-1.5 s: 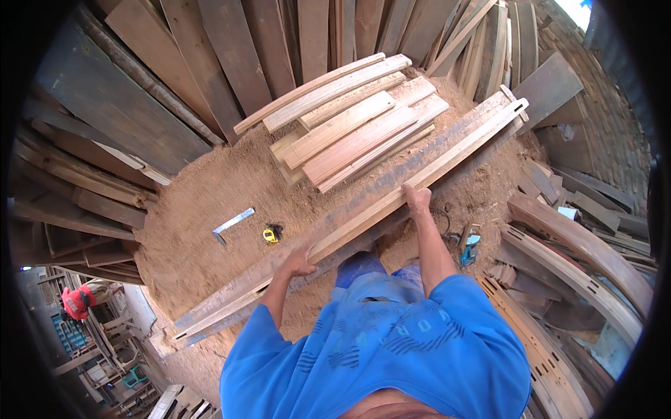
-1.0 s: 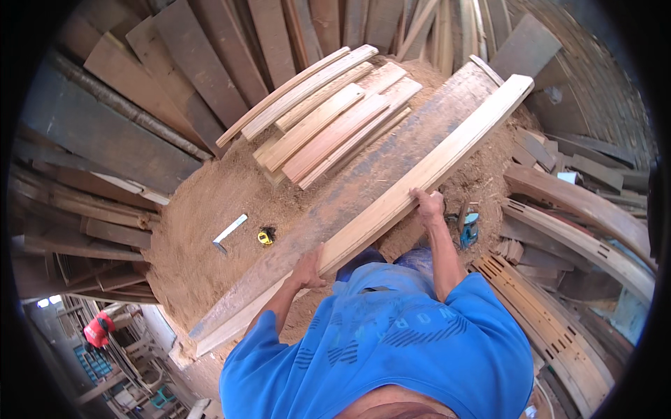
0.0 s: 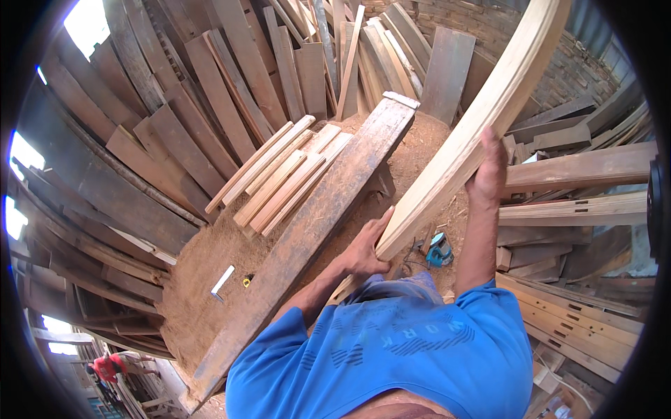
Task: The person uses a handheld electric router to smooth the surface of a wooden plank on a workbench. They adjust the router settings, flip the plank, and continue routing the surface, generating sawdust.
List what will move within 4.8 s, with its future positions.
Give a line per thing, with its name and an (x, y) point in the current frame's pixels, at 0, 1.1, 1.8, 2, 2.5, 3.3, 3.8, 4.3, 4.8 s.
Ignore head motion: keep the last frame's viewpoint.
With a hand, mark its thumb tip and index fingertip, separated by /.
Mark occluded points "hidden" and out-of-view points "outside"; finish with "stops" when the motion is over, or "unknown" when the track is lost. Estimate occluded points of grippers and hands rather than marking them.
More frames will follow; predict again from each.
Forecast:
long light wooden plank with mortise slots: (446, 176) (265, 72) (362, 2) (382, 4) (303, 22) hidden hidden (184, 212) (194, 286)
left hand: (387, 264)/(390, 208) (316, 208)/(303, 168) (347, 219)/(346, 193) (354, 230)/(352, 202) (362, 254)/(345, 213) (324, 308)/(325, 305) (314, 273)/(314, 262) (284, 229)/(248, 195) (224, 311)/(218, 290)
right hand: (490, 130)/(478, 117) (200, 113)/(228, 49) (287, 73)/(328, 16) (298, 68)/(333, 19) (285, 67)/(324, 11) unknown

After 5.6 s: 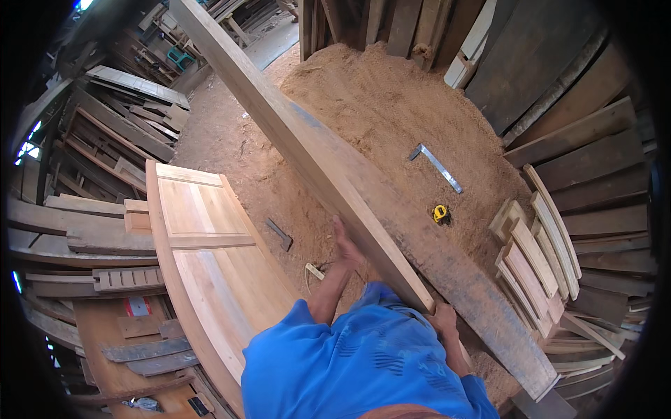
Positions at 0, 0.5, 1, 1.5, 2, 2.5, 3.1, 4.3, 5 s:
long light wooden plank with mortise slots: (341, 204) (381, 248) (429, 279) (442, 274) (448, 278) (442, 288) (440, 307) (465, 308) (465, 308)
left hand: (331, 218)/(358, 206) (373, 242)/(385, 242) (387, 233)/(384, 230) (429, 247)/(428, 231) (426, 266)/(434, 255) (401, 266)/(432, 254) (406, 288)/(442, 284) (432, 290)/(449, 279) (443, 296)/(447, 287)
right hand: (423, 317)/(433, 305) (453, 331)/(457, 318) (444, 305)/(456, 292) (455, 292)/(456, 287) (483, 310)/(498, 316) (488, 331)/(480, 332) (480, 349)/(474, 347) unknown

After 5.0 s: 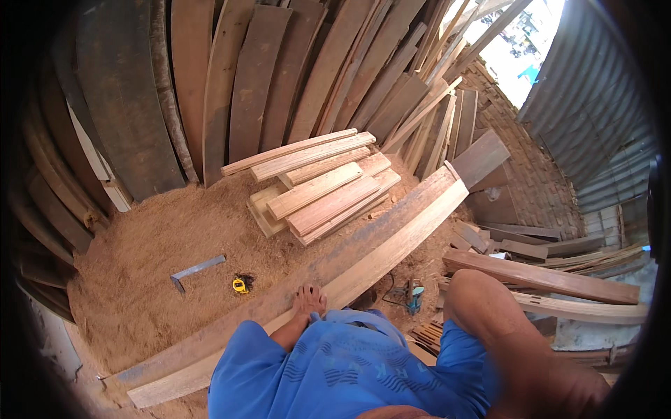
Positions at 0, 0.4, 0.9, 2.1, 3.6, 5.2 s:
teal electric router: (414, 297) (414, 297) (414, 297) (414, 297) (411, 290) (473, 204)
left hand: (325, 297)/(317, 290) (325, 298)/(316, 290) (314, 293)/(307, 281) (402, 227)/(409, 203) (407, 234)/(417, 209) (414, 227)/(415, 212)

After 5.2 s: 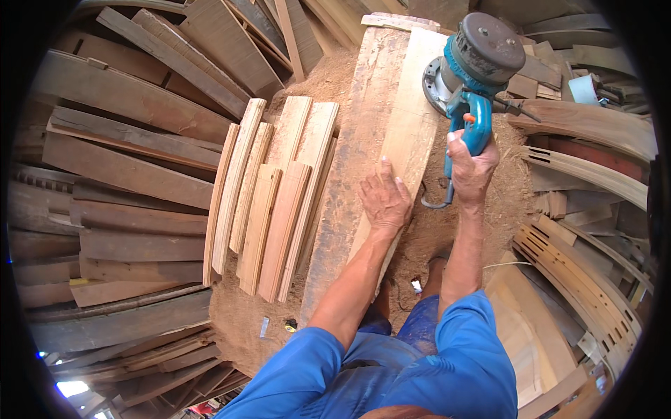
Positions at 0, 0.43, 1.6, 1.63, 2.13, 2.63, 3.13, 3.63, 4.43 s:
teal electric router: (474, 73) (466, 75) (444, 159) (443, 159) (451, 114) (456, 83) (464, 36) (459, 88) (455, 114)
left hand: (399, 181)/(383, 158) (402, 183)/(389, 161) (380, 186)/(369, 170) (375, 189)/(364, 174) (379, 192)/(369, 180) stops
right hand: (453, 140)/(465, 124) (430, 133)/(444, 118) (402, 217)/(415, 206) (401, 220)/(413, 210) (409, 178)/(422, 166) (421, 143)/(433, 129) (443, 77)/(455, 64) (427, 151)/(439, 136) (408, 178)/(422, 166)

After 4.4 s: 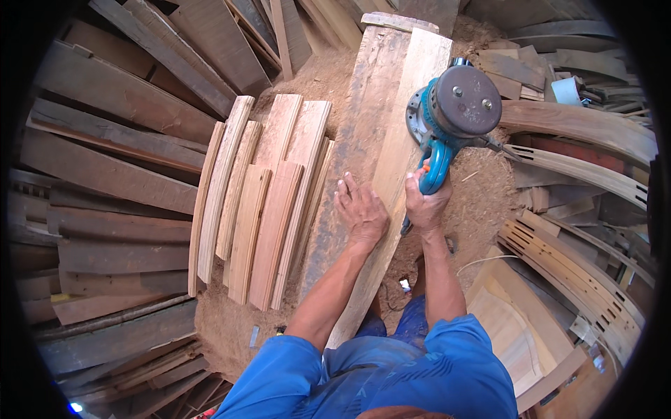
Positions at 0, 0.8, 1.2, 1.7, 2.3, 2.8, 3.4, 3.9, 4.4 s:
teal electric router: (454, 113) (462, 55) (462, 36) (463, 37) (446, 132) (462, 39) (440, 167) (424, 207) (440, 170)
left hand: (375, 196)/(366, 183) (376, 197)/(365, 183) (376, 197)/(365, 184) (372, 195)/(361, 182) (374, 193)/(364, 182) (373, 196)/(364, 185) (370, 188)/(360, 175) (372, 187)/(362, 169) (379, 188)/(368, 175)
right hand: (410, 175)/(423, 163) (432, 104)/(441, 88) (437, 78)/(445, 64) (441, 83)/(447, 69) (404, 194)/(417, 180) (438, 85)/(445, 69) (403, 228)/(413, 218) (378, 260)/(390, 251) (393, 229)/(406, 218)

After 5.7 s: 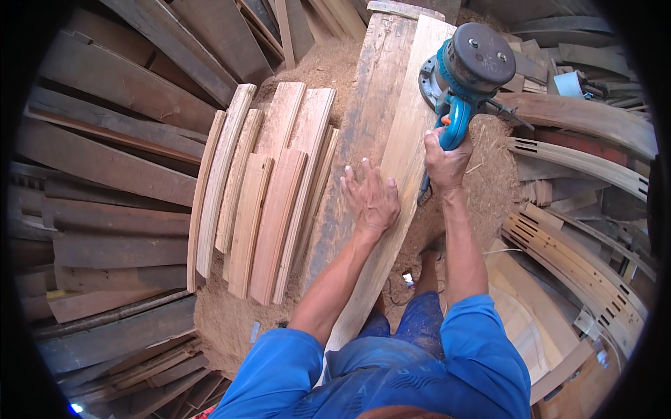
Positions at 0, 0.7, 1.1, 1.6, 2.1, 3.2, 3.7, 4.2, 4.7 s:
teal electric router: (468, 75) (470, 40) (471, 22) (467, 19) (431, 199) (436, 183) (457, 96) (413, 242) (400, 271)
left hand: (392, 181)/(371, 165) (392, 185)/(370, 167) (394, 188)/(369, 170) (389, 182)/(369, 165) (369, 195)/(364, 176) (359, 255)/(352, 239) (355, 251)/(349, 237) (352, 250)/(348, 237) (348, 280)/(342, 268)
right hand: (429, 133)/(442, 118) (442, 89)/(452, 75) (446, 67)/(454, 54) (453, 49)/(459, 38) (396, 260)/(406, 250) (394, 238)/(407, 227) (422, 145)/(435, 126) (378, 292)/(389, 281) (362, 309)/(373, 301)

